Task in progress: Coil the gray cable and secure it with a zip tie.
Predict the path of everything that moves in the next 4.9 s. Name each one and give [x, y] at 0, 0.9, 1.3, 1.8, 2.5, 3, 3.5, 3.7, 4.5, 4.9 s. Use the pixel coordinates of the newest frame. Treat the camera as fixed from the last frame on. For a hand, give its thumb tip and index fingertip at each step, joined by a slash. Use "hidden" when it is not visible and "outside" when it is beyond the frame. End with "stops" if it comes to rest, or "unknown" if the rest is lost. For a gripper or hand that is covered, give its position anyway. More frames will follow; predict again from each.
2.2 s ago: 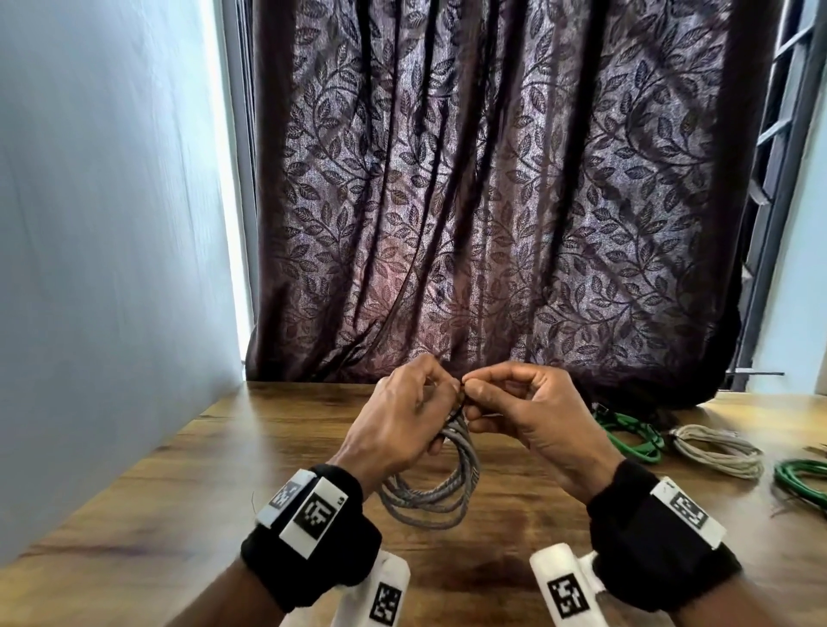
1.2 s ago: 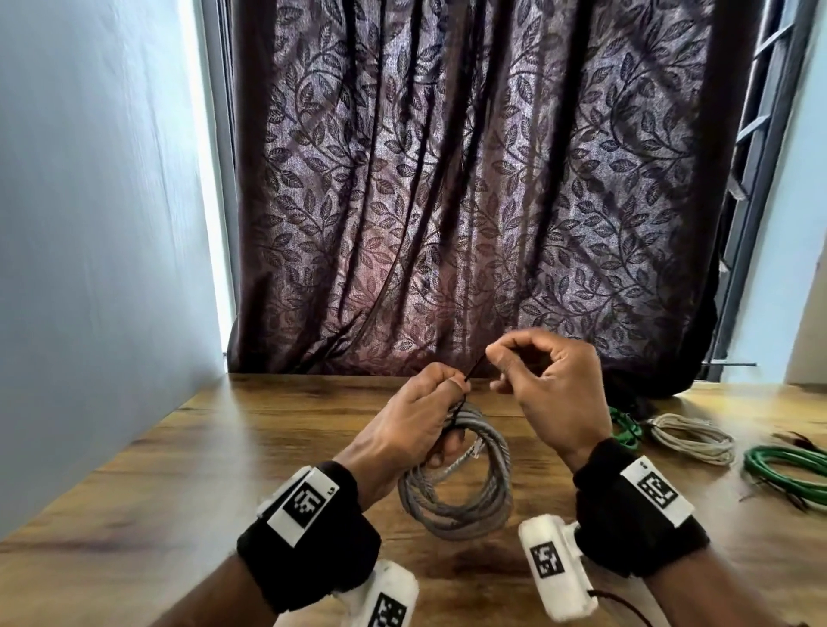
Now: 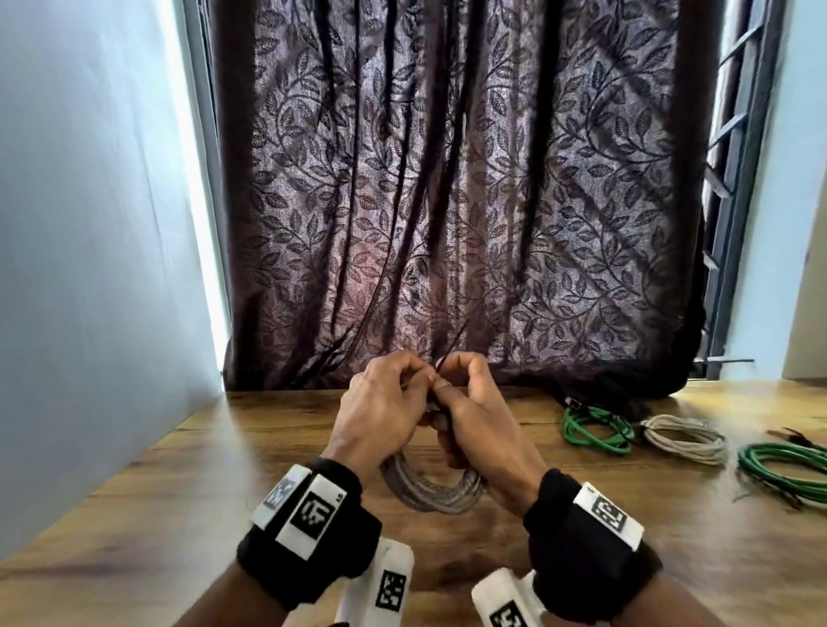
coiled gray cable: [433, 463] [443, 470] [484, 492] [473, 479] [468, 444] [447, 417] [433, 426] [429, 435] [425, 424] [461, 454]
black zip tie: [439, 365] [449, 381] [483, 396] [473, 406] [465, 367] [459, 359] [439, 381] [427, 379] [439, 354] [461, 381]
left hand: [427, 369]/[432, 377] [447, 371]/[447, 394] [479, 399]/[479, 425] [467, 400]/[469, 422] [455, 415]/[456, 409] [444, 372]/[444, 382] [421, 369]/[434, 360] [416, 372]/[429, 368] [425, 364]/[431, 353] [464, 416]/[458, 390]
right hand: [439, 373]/[439, 372] [451, 365]/[447, 375] [491, 364]/[486, 373] [489, 357]/[490, 358] [494, 339]/[488, 338] [462, 354]/[457, 360] [449, 369]/[449, 377] [432, 380]/[436, 354] [465, 347]/[459, 368] [475, 358]/[472, 358]

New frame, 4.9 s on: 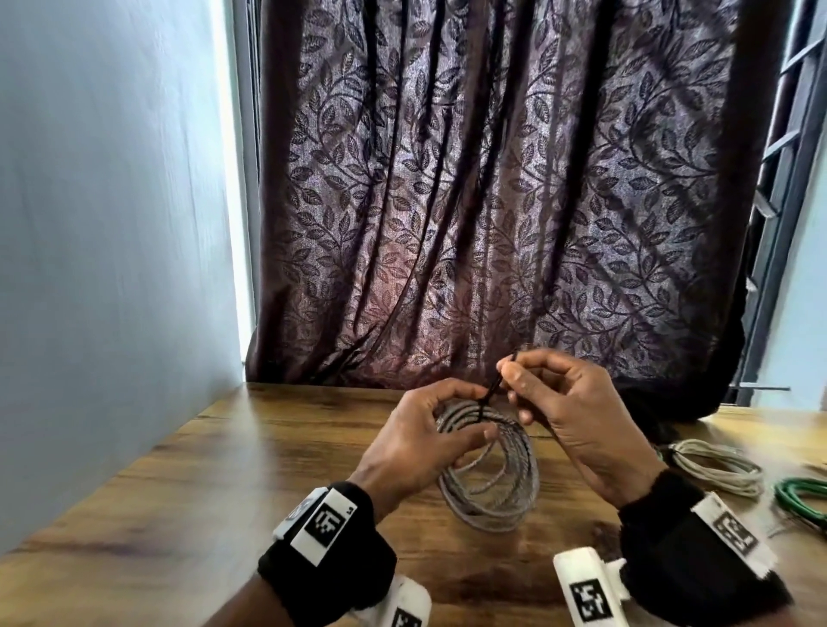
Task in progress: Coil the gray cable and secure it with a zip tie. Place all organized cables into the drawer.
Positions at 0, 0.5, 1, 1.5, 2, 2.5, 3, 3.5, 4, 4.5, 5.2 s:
coiled gray cable: [488, 465] [478, 455] [479, 455] [478, 456] [479, 458] [480, 452] [482, 463] [486, 444] [690, 472] [772, 535] hidden
black zip tie: [492, 390] [483, 375] [479, 381] [479, 386] [478, 387] [475, 383] [480, 398] [480, 383] hidden hidden hidden
left hand: [493, 426]/[488, 399] [475, 409]/[469, 389] [472, 412]/[468, 392] [475, 414]/[473, 395] [475, 412]/[473, 394] [473, 405]/[475, 393] [479, 411]/[479, 404] [482, 396]/[477, 378] [565, 445]/[542, 408] outside/[615, 586] outside
right hand: [509, 369]/[505, 368] [496, 379]/[502, 373] [495, 383]/[501, 380] [493, 391]/[493, 392] [492, 391]/[490, 393] [479, 396]/[479, 386] [488, 409]/[487, 405] [522, 450]/[505, 444] [724, 470]/[716, 443] [815, 565]/[776, 550] [765, 578]/[745, 566]

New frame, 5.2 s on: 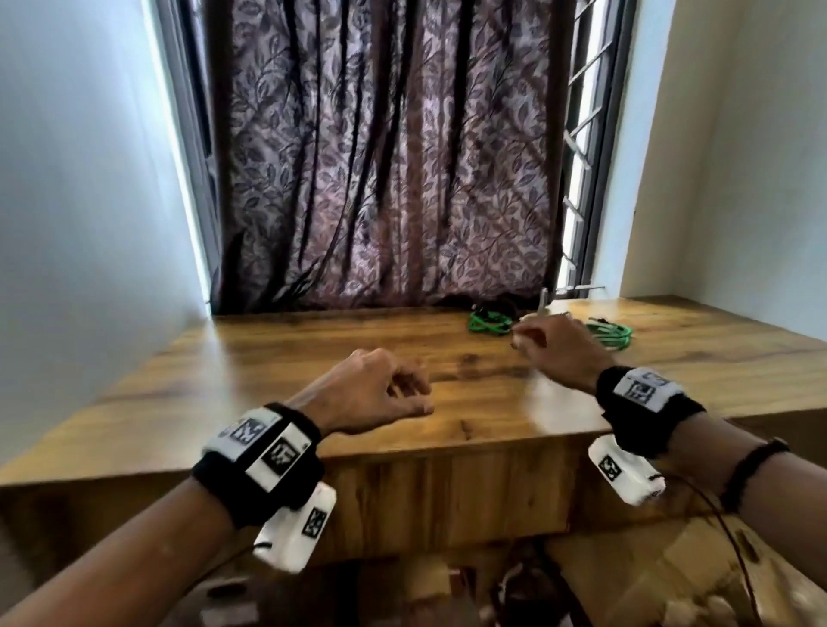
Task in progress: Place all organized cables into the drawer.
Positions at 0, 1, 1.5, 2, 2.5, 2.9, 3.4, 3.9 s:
coiled gray cable: hidden [552, 342] [552, 342] [552, 342] [552, 342] [552, 342] [571, 332] [552, 331]
large green cable coil: [609, 335] [609, 335] [609, 335] [609, 335] [609, 335] [601, 335] [592, 335] [591, 343]
wooden drawer: [323, 511] [300, 543] [322, 612] outside [415, 519] stops
left hand: [434, 404]/[427, 393] [366, 487]/[365, 452] [366, 543]/[373, 513] outside [477, 445]/[467, 433] [527, 340]/[496, 305] [576, 358]/[573, 329] [556, 367]/[558, 361]
right hand: [518, 338]/[515, 339] [423, 541]/[423, 540] [397, 556]/[383, 528] outside [498, 522]/[486, 483] [589, 330]/[586, 321] [606, 340]/[603, 330] [602, 336]/[609, 342]

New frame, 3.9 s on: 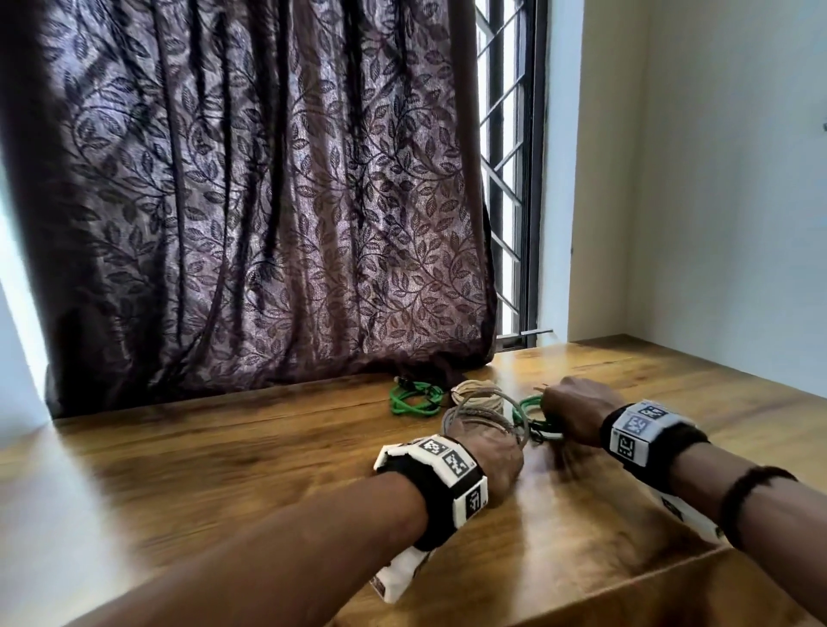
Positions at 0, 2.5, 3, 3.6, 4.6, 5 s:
coiled gray cable: [483, 418] outside stops
small green cable coil: [416, 398] [416, 398] [416, 398] [428, 407] outside hidden
coiled white cable: [476, 393] [476, 393] [476, 393] [471, 386] [111, 620] outside
large green cable coil: [538, 418] outside stops
left hand: [489, 477]/[494, 462] outside [405, 413]/[412, 376] [413, 419]/[439, 394] outside unknown
right hand: [548, 414]/[558, 421] [457, 525]/[454, 504] [480, 415]/[475, 402] [493, 419]/[480, 398] outside unknown

